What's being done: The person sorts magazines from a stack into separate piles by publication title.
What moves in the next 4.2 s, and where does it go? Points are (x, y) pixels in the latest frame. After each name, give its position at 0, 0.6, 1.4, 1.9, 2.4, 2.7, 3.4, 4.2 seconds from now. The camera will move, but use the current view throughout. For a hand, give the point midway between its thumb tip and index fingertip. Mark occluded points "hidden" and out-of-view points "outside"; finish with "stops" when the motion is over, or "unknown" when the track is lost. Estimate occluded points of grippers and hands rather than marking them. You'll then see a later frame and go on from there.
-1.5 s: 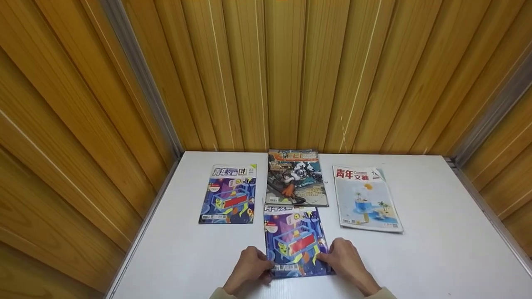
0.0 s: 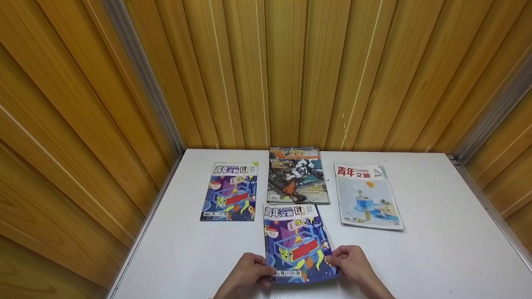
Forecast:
purple illustrated magazine: (298, 243) (297, 244) (287, 228) (277, 219) (265, 211) (258, 206) (243, 196) (233, 190)
left hand: (273, 270) (275, 277) (266, 266) (256, 255) (244, 243) (238, 238) (223, 225) (212, 214)
right hand: (333, 261) (334, 265) (322, 253) (310, 244) (297, 235) (290, 230) (272, 217) (259, 209)

